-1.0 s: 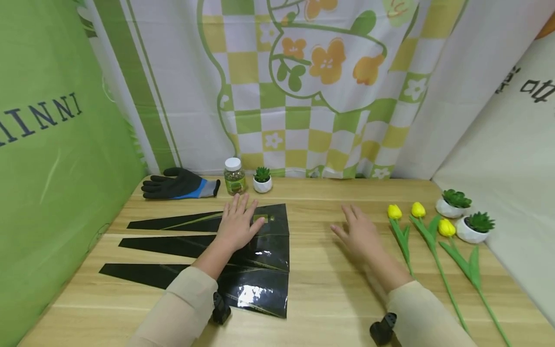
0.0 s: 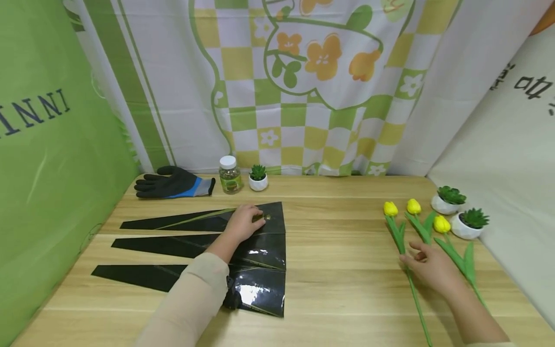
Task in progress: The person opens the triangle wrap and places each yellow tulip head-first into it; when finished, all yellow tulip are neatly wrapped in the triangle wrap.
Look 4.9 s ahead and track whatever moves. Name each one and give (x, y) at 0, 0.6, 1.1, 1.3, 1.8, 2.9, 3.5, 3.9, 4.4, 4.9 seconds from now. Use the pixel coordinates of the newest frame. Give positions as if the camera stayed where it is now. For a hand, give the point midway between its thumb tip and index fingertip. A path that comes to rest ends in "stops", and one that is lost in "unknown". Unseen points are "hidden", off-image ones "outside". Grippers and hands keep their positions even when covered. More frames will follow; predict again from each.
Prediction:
yellow tulip: (403, 254) (403, 254) (402, 253) (403, 253) (408, 255) (362, 202) (343, 203) (321, 205) (305, 207) (299, 206)
right hand: (407, 246) (404, 255) (404, 255) (405, 255) (410, 256) (363, 202) (341, 203) (319, 207) (303, 209) (303, 214)

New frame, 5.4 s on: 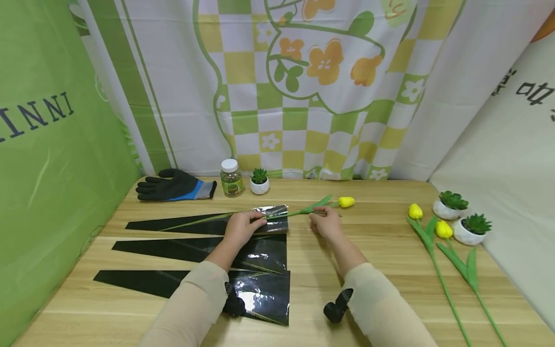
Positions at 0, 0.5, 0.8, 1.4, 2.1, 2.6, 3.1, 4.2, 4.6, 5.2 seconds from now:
yellow tulip: (302, 212) (303, 212) (301, 213) (289, 219) (288, 221) (289, 222) (271, 220) (242, 221) (240, 221) (230, 222)
right hand: (315, 211) (322, 207) (319, 208) (308, 217) (332, 208) (338, 217) (322, 214) (294, 215) (293, 217) (286, 219)

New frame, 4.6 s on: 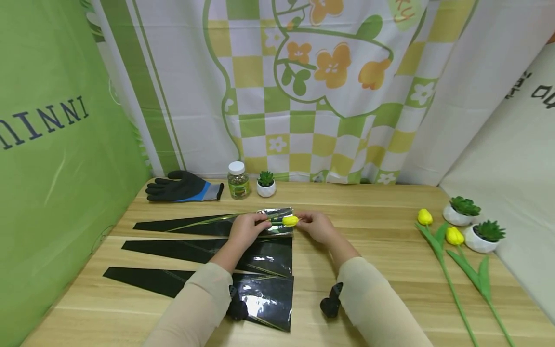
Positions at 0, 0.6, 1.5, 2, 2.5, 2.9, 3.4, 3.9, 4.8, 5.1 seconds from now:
yellow tulip: (246, 223) (236, 224) (232, 222) (233, 217) (232, 210) stops
yellow tulip: (441, 260) (441, 260) (441, 260) (441, 260) (441, 260) (441, 260) (442, 262) (439, 262) (392, 231) (381, 222)
black triangular flower wrap: (218, 225) (219, 225) (221, 223) (221, 221) (218, 215) stops
left hand: (275, 219) (276, 219) (278, 222) (278, 219) (276, 212) (274, 211) (274, 210) (272, 215) (280, 248) (280, 251)
right hand: (299, 220) (292, 222) (307, 221) (360, 235) (431, 258) (448, 271) (445, 276) (443, 275) (394, 247) (377, 234)

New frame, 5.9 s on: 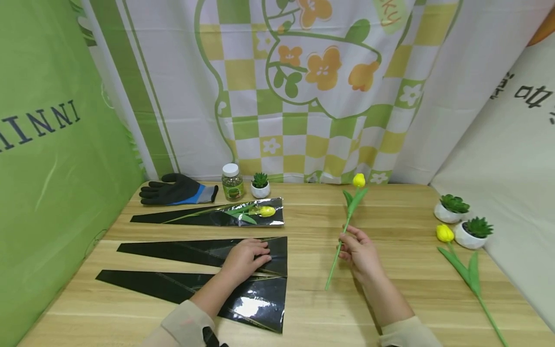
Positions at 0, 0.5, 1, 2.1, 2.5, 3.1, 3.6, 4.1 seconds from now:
yellow tulip: (349, 218) (350, 215) (358, 215) (355, 217) (337, 225) (323, 230) (317, 238) (316, 240)
right hand: (344, 230) (343, 229) (344, 225) (337, 224) (319, 233) (307, 238) (307, 245) (310, 247)

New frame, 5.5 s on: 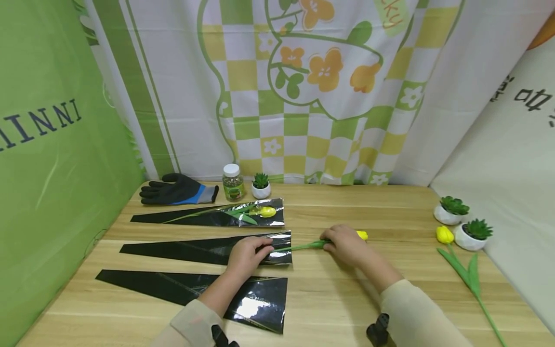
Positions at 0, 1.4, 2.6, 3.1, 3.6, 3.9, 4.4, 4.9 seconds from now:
yellow tulip: (310, 246) (296, 249) (268, 250) (248, 249) (236, 250) (231, 250) (228, 251) (226, 251)
right hand: (325, 242) (350, 237) (317, 243) (301, 243) (293, 247) (290, 246) (287, 246) (305, 242)

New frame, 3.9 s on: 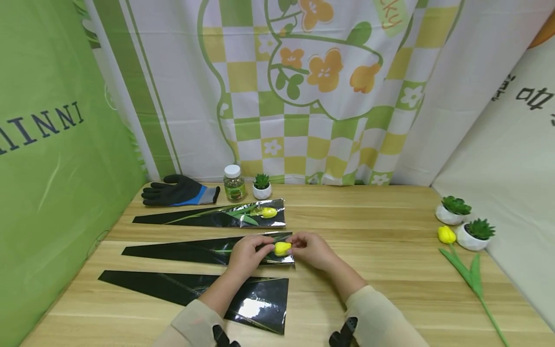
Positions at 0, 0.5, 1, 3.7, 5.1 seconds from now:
yellow tulip: (232, 251) (229, 252) (227, 251) (219, 236) (219, 236)
yellow tulip: (481, 298) (481, 298) (481, 298) (460, 286) (388, 234)
black triangular flower wrap: (212, 251) (212, 251) (210, 251) (207, 237) (207, 237)
left hand: (279, 242) (279, 242) (278, 246) (269, 250) (285, 276)
right hand: (291, 247) (288, 246) (306, 243) (457, 292) (384, 245)

